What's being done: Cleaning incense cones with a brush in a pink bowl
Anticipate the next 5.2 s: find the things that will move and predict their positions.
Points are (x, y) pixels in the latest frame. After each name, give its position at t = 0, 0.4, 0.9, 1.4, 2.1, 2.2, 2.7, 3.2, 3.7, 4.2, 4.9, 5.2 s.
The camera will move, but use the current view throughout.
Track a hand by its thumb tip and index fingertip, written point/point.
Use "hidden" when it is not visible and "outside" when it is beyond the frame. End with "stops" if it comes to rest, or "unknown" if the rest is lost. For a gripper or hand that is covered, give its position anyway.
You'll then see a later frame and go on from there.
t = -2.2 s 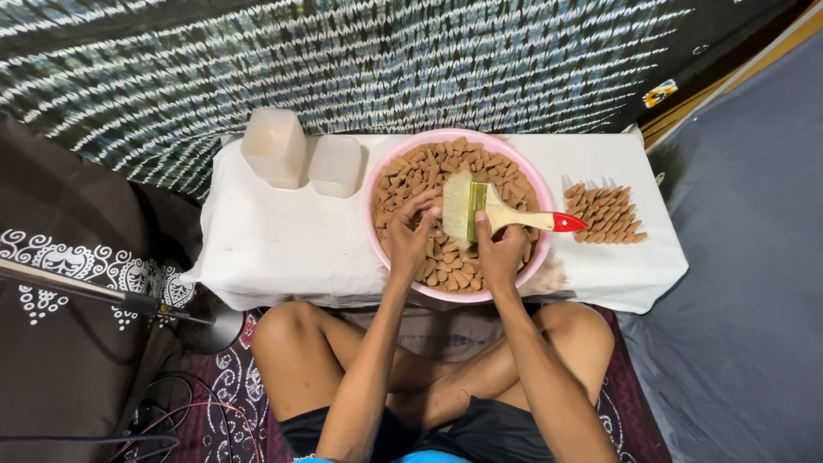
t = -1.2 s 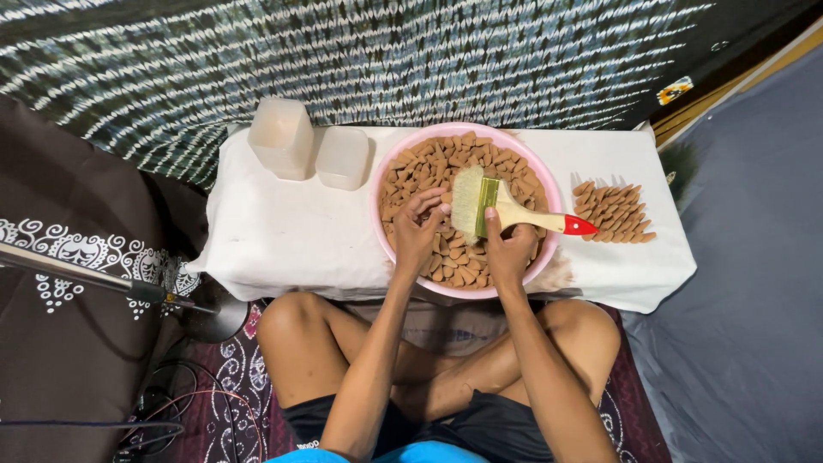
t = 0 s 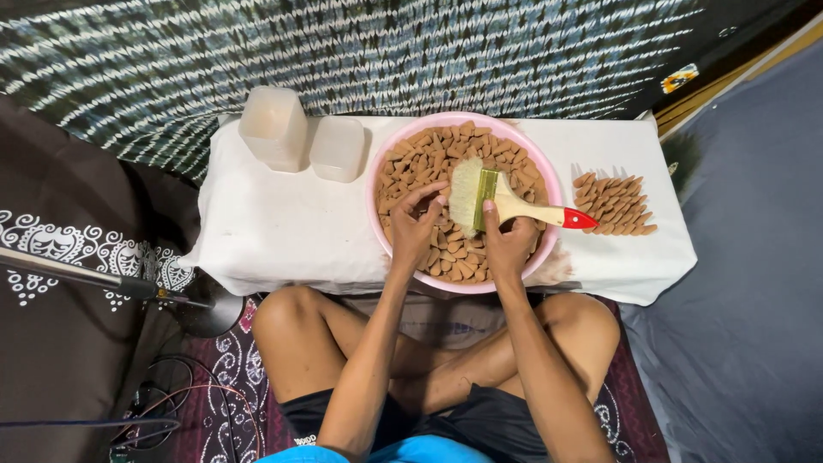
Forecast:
right hand: (489, 204)/(493, 205) (495, 206)/(498, 205) (490, 207)/(491, 211) (490, 202)/(492, 209) (492, 206)/(496, 207) (497, 206)/(499, 207) (498, 202)/(498, 207) (488, 213)/(494, 219) (501, 205)/(505, 202) (503, 204)/(513, 196) (495, 208)/(498, 215) (494, 207)/(498, 211)

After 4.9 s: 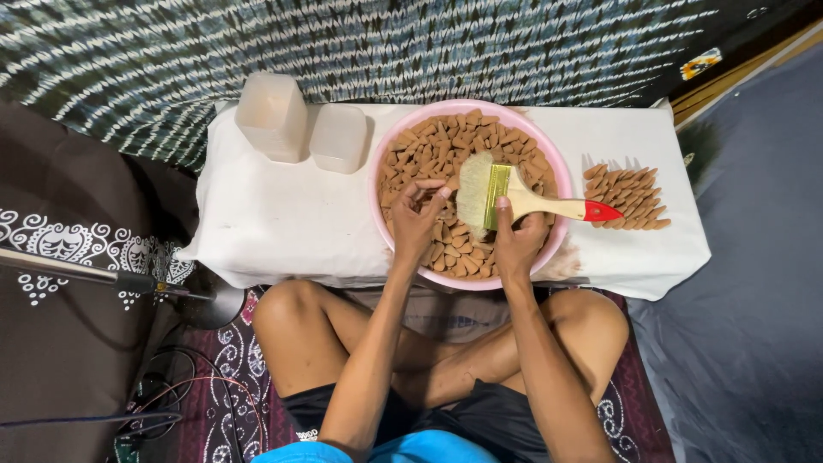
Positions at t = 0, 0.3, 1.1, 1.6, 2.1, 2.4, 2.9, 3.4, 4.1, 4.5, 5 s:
wide paintbrush with red-tipped wooden handle: (523, 201) (526, 204) (524, 201) (519, 201) (523, 200) (523, 200) (536, 202) (526, 201) (542, 198) (691, 227) (702, 253)
brown incense cone: (451, 184) (453, 189) (452, 188) (449, 186) (453, 188) (452, 186) (457, 188) (453, 191) (465, 193) (600, 216) (620, 222)
left hand: (449, 190)/(444, 182) (458, 194)/(451, 175) (453, 195)/(445, 179) (448, 188)/(446, 172) (458, 194)/(445, 173) (451, 192)/(448, 176) (455, 192)/(457, 172) (456, 194)/(443, 170) (463, 198)/(453, 175) (598, 217)/(605, 212) (609, 233)/(614, 228)
right hand: (502, 202)/(504, 209) (500, 200)/(505, 205) (503, 207)/(505, 214) (497, 201)/(501, 207) (500, 200)/(503, 209) (500, 201)/(503, 207) (514, 196)/(517, 193) (507, 201)/(508, 207) (521, 195)/(522, 197) (663, 218)/(674, 211) (680, 244)/(686, 245)

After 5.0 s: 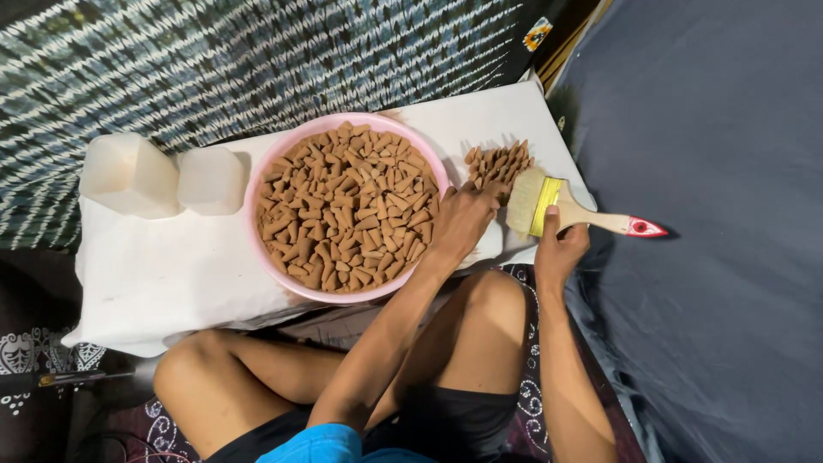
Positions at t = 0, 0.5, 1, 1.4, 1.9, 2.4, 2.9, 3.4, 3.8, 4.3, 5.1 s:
wide paintbrush with red-tipped wooden handle: (574, 212) (558, 215) (533, 194) (420, 202) (387, 208) (394, 196) (401, 187) (402, 178) (406, 190) (405, 190) (397, 193)
brown incense cone: (496, 199) (489, 205) (482, 210) (476, 214) stops
brown incense cone: hidden hidden hidden hidden hidden (311, 209) (313, 193) (324, 181) (333, 191) stops
left hand: (492, 212)/(495, 206) (488, 206)/(495, 188) (435, 178)/(432, 172) (313, 220)/(309, 211) (315, 232)/(321, 221) (310, 212)/(310, 199) (313, 195)/(317, 183) (316, 186)/(321, 173) (339, 196)/(331, 184) stops
right hand: (552, 207)/(560, 208) (540, 215)/(544, 221) (510, 190)/(517, 187) (403, 210)/(409, 203) (369, 209)/(376, 198) (371, 196)/(380, 180) (377, 189)/(388, 175) (380, 182)/(386, 173) (385, 192)/(394, 193) (385, 194)/(389, 186) (370, 191)/(384, 186)

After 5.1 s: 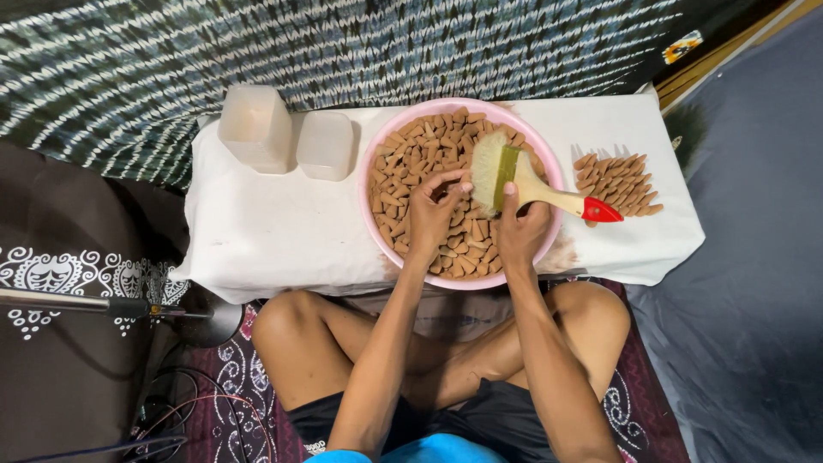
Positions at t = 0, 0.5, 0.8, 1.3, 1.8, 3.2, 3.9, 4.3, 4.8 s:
brown incense cone: (467, 179) (466, 176) (461, 171) (463, 175) (460, 177) (457, 177) (457, 188) (460, 195) (454, 204)
left hand: (471, 182)/(467, 169) (461, 178)/(465, 166) (460, 176)/(462, 163) (465, 180)/(462, 168) (460, 179)/(464, 167) (453, 181)/(448, 174) (459, 196)/(453, 176) (459, 198)/(460, 181) (455, 208)/(442, 180)
right hand: (507, 181)/(515, 178) (523, 190)/(524, 183) (511, 187)/(512, 187) (514, 188)/(515, 182) (508, 187)/(515, 179) (518, 195)/(514, 196) (519, 193)/(517, 184) (511, 200)/(511, 199) (516, 197)/(520, 191)

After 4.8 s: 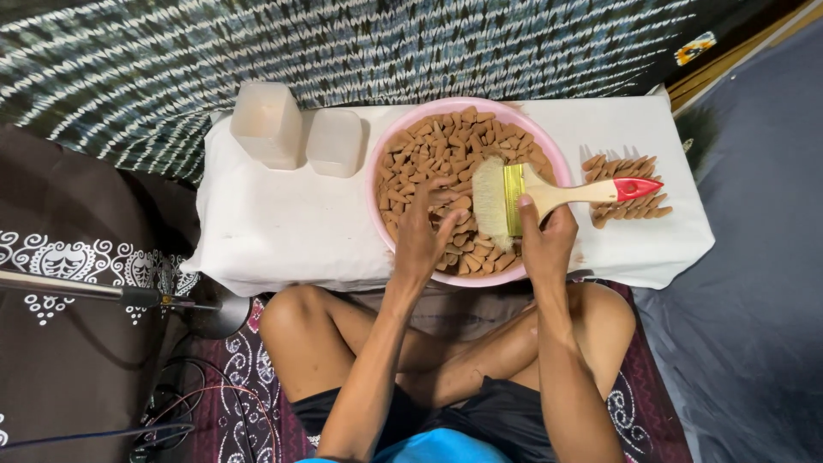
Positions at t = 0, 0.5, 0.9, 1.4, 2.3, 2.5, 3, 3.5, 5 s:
wide paintbrush with red-tipped wooden handle: (547, 197) (537, 203) (531, 205) (539, 200) (540, 198) (538, 200) (550, 195) (546, 196) (542, 206)
right hand: (524, 198)/(529, 193) (516, 201)/(517, 211) (509, 205)/(516, 212) (516, 203)/(517, 200) (517, 197)/(521, 187) (512, 201)/(517, 192) (526, 194)/(525, 188) (520, 197)/(523, 186) (518, 202)/(523, 200)

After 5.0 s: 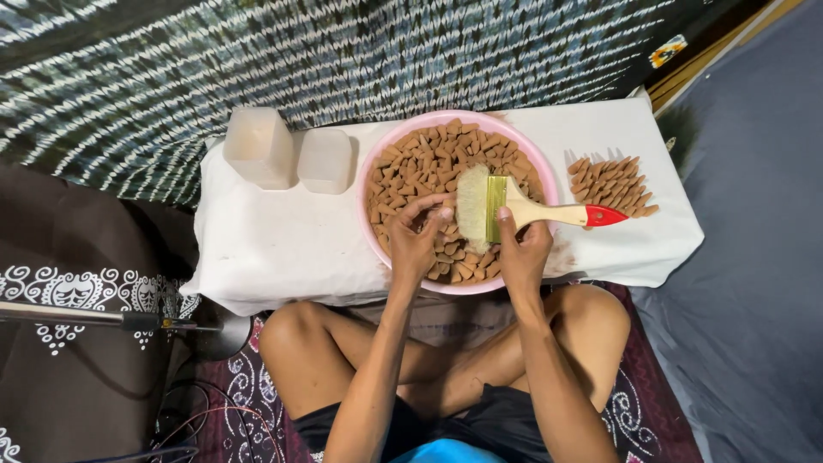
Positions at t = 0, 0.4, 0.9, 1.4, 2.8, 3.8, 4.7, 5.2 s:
wide paintbrush with red-tipped wooden handle: (526, 211) (533, 210) (522, 208) (518, 214) (529, 218) (523, 215) (545, 208) (543, 208)
left hand: (453, 208)/(448, 191) (447, 207)/(450, 191) (450, 212)/(447, 198) (436, 208)/(432, 189) (445, 207)/(438, 192) (439, 212)/(444, 202) (454, 210)/(451, 195) (456, 210)/(451, 192)

